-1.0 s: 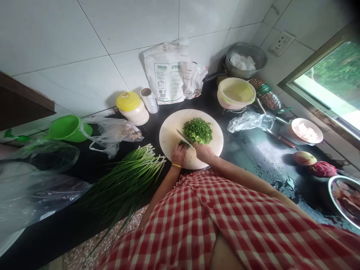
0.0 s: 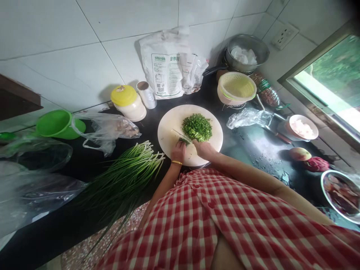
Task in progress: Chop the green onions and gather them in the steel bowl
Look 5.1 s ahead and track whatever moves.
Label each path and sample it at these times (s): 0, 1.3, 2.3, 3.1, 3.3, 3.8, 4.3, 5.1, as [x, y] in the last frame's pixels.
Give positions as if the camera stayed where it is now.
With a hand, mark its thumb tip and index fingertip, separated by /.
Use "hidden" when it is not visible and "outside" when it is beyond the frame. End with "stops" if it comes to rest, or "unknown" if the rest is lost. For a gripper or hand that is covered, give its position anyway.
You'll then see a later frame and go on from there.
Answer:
steel cleaver: [183, 137] [179, 136] [180, 139] [180, 135] [179, 139] [177, 138] [179, 139] [177, 142]
right hand: [199, 148]/[194, 144] [193, 147]/[189, 143] [196, 149]/[191, 146] [195, 146]/[191, 143] [196, 151]/[191, 147] [191, 149]/[187, 145] [194, 151]/[190, 147] [191, 153]/[187, 149]

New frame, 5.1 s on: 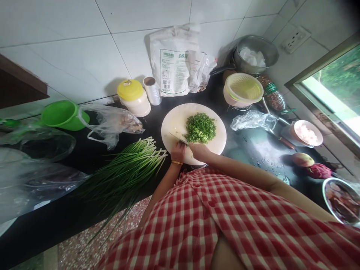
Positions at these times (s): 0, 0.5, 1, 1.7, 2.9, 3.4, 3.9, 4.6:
steel cleaver: [180, 140] [181, 140] [181, 141] [180, 142] [178, 144] [178, 144] [177, 144] [178, 147]
small bunch of green onion leaves: [182, 143] [181, 143] [181, 144] [181, 145] [179, 147] [178, 148] stops
left hand: [185, 146]/[185, 147] [184, 146]/[185, 146] [184, 149]/[185, 145] [183, 148]/[184, 147] [182, 151]/[183, 149] [181, 153]/[183, 150] stops
right hand: [193, 151]/[190, 147] [195, 152]/[190, 148] [197, 153]/[192, 148] [193, 154]/[189, 150] [193, 156]/[189, 152] [195, 156]/[190, 152] [194, 157]/[189, 153] [191, 159]/[187, 156]

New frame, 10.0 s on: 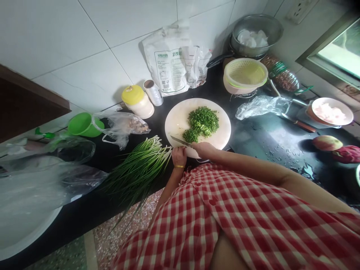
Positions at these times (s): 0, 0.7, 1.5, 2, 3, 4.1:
steel cleaver: [182, 142] [181, 145] [185, 138] [194, 125] [220, 118] [226, 126]
left hand: [184, 148]/[184, 148] [183, 149]/[184, 149] [176, 148]/[177, 146] [171, 137]/[172, 131] [211, 121]/[206, 112] [201, 117]/[199, 108]
right hand: [197, 151]/[193, 148] [198, 153]/[193, 150] [198, 145]/[196, 144] [212, 127]/[207, 126] [230, 117]/[228, 121] [234, 133]/[237, 137]

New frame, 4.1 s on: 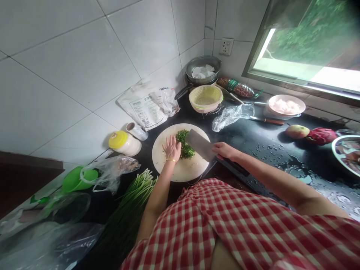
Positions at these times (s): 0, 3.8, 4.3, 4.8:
steel cleaver: [201, 146] hidden [243, 149] [243, 149]

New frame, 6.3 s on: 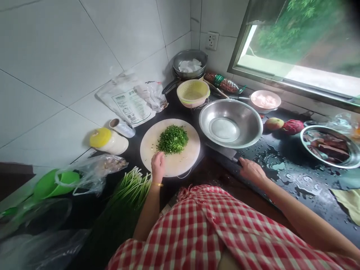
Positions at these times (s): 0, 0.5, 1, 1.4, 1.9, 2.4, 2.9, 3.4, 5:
steel cleaver: [225, 152] [202, 145] [187, 149] [181, 153] [177, 145] [226, 125] [237, 125] [244, 125] [172, 135]
pile of chopped green onions: [173, 140] [173, 140] [173, 137] [171, 136] [166, 130] [218, 108] [217, 133] stops
left hand: [161, 157]/[163, 153] [158, 143]/[157, 140] [174, 140]/[166, 136] [173, 139]/[167, 136] [168, 128]/[161, 123] [222, 105]/[216, 100] [203, 123]/[202, 120] [229, 120]/[228, 121] [158, 132]/[159, 130]
right hand: [241, 168]/[238, 166] [208, 160]/[212, 163] [191, 161]/[193, 161] [184, 163]/[187, 164] [181, 156]/[184, 156] [229, 139]/[230, 139] [243, 140]/[242, 139] [247, 143]/[246, 141] [187, 145]/[184, 142]

